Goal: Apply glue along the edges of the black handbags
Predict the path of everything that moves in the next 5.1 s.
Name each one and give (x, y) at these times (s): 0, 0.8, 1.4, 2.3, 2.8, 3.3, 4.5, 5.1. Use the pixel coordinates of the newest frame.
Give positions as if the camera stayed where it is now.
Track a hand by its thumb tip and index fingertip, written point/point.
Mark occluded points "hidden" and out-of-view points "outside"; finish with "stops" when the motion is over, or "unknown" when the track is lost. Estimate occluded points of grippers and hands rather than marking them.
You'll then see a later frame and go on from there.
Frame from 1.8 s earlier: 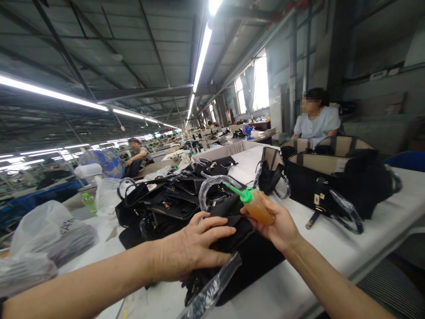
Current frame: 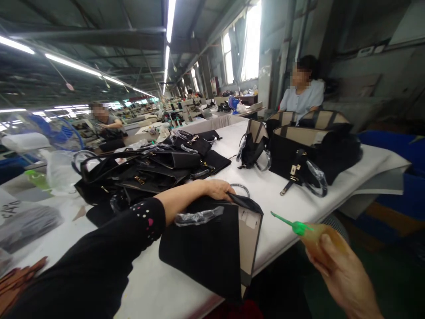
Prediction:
black handbag with beige lining: (212, 243) (215, 254) (214, 254) (214, 255) (214, 253) (216, 254) (216, 252) (223, 209)
glue bottle with green nozzle: (319, 239) (307, 243) (306, 240) (305, 245) (308, 268) (308, 279) (311, 296) (293, 246)
left hand: (231, 204)/(233, 204) (244, 212)/(237, 212) (244, 213)/(236, 212) (244, 213)/(237, 211) (244, 213)/(236, 211) (244, 213)/(237, 211) (242, 213)/(237, 212) (232, 187)/(229, 185)
right hand: (320, 235)/(317, 230) (305, 242)/(305, 235) (302, 238)/(302, 231) (305, 250)/(303, 240) (309, 270)/(304, 257) (309, 277)/(304, 264) (311, 302)/(302, 284) (294, 248)/(287, 237)

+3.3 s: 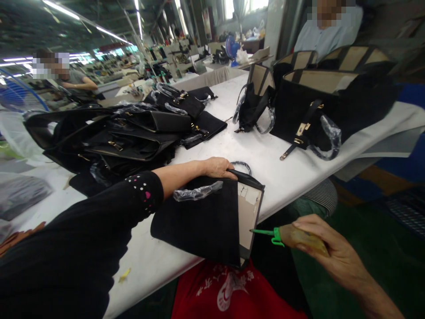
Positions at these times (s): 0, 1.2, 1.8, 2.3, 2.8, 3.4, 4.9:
black handbag with beige lining: (207, 217) (207, 215) (212, 176) (212, 180) (213, 181) (213, 184) (210, 196)
glue bottle with green nozzle: (297, 239) (300, 255) (287, 211) (287, 197) (286, 196) (281, 205) (284, 204)
left hand: (236, 179)/(230, 177) (234, 179)/(230, 178) (222, 150)/(219, 149) (207, 165)/(220, 156) (210, 165)/(221, 156) (210, 168)/(220, 159) (205, 183)/(217, 173)
right hand: (299, 238)/(295, 226) (298, 259)/(292, 245) (288, 213)/(282, 202) (281, 196)/(283, 190) (282, 191)/(283, 189) (279, 202)/(279, 196) (280, 204)/(281, 197)

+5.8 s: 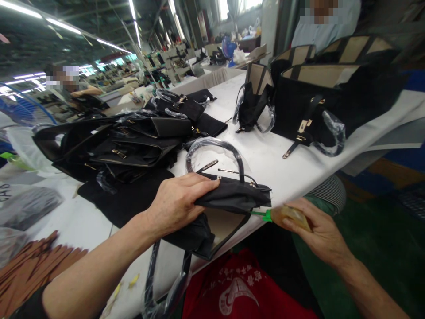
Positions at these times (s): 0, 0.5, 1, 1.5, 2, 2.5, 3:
black handbag with beige lining: (214, 211) (214, 212) (213, 213) (214, 217) (215, 219) stops
glue bottle with green nozzle: (289, 218) (293, 220) (292, 219) (286, 228) (289, 232) (299, 229) (295, 242)
left hand: (206, 197)/(219, 184) (206, 199)/(219, 188) (206, 199)/(219, 187) (204, 203)/(220, 192) (203, 204)/(220, 193) (202, 205)/(222, 193) (201, 208)/(223, 195)
right hand: (286, 215)/(286, 208) (287, 219)/(286, 210) (287, 219)/(287, 210) (287, 227)/(286, 220) (285, 228)/(283, 219) (292, 225)/(292, 218) (288, 234)/(286, 227)

